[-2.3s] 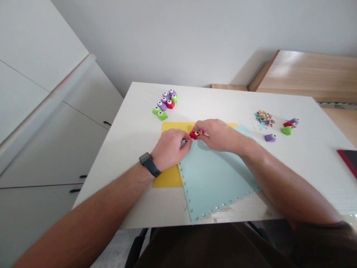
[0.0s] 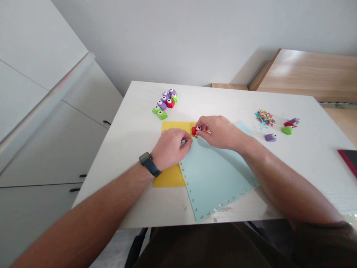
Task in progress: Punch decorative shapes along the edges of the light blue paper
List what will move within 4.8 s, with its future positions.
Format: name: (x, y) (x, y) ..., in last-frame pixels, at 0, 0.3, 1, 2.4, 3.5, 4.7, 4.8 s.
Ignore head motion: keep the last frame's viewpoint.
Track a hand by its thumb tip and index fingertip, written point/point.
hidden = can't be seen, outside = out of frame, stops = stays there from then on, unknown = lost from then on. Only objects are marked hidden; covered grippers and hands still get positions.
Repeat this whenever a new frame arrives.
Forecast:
red craft punch: (196, 130) (196, 129) (199, 130) (199, 134) stops

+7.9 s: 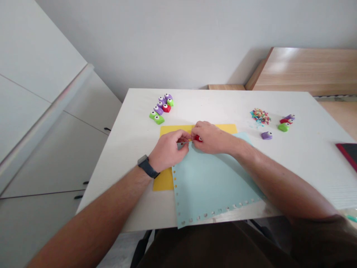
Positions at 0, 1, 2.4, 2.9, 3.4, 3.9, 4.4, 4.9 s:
red craft punch: (198, 138) (200, 139) (226, 111) (288, 132) (291, 134) (295, 135) stops
purple craft punch: (267, 136) (267, 136) (267, 136) (267, 136) (268, 134) (288, 133) (285, 136) (285, 136)
right hand: (197, 141)/(195, 142) (202, 142)/(194, 138) (231, 112)/(228, 110) (290, 132)/(291, 131) (269, 133)/(269, 132) (284, 133)/(292, 127) (220, 122)/(222, 115) (165, 113)/(166, 106)

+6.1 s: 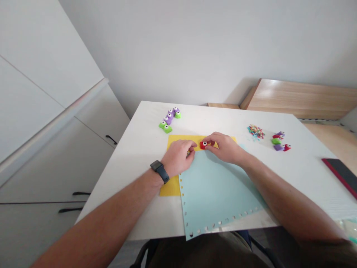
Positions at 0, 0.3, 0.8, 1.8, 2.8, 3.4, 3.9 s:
left hand: (192, 151)/(197, 148) (193, 150)/(196, 148) (192, 150)/(196, 149) (193, 150)/(197, 148) (194, 150)/(197, 148) (190, 141)/(191, 138) (194, 149)/(196, 146)
right hand: (208, 146)/(203, 144) (208, 146)/(202, 145) (207, 147)/(202, 146) (206, 146)/(201, 144) (205, 149)/(202, 151) stops

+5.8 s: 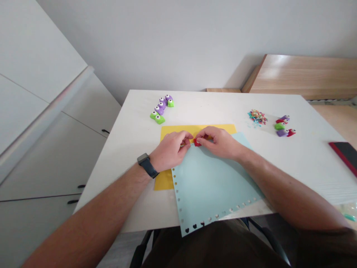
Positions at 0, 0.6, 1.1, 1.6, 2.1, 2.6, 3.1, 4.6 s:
left hand: (187, 145)/(192, 140) (189, 145)/(192, 140) (188, 145)/(193, 138) (190, 144)/(192, 136) (191, 144)/(192, 134) (192, 143)/(194, 133) (188, 141)/(190, 130) (189, 143)/(189, 138)

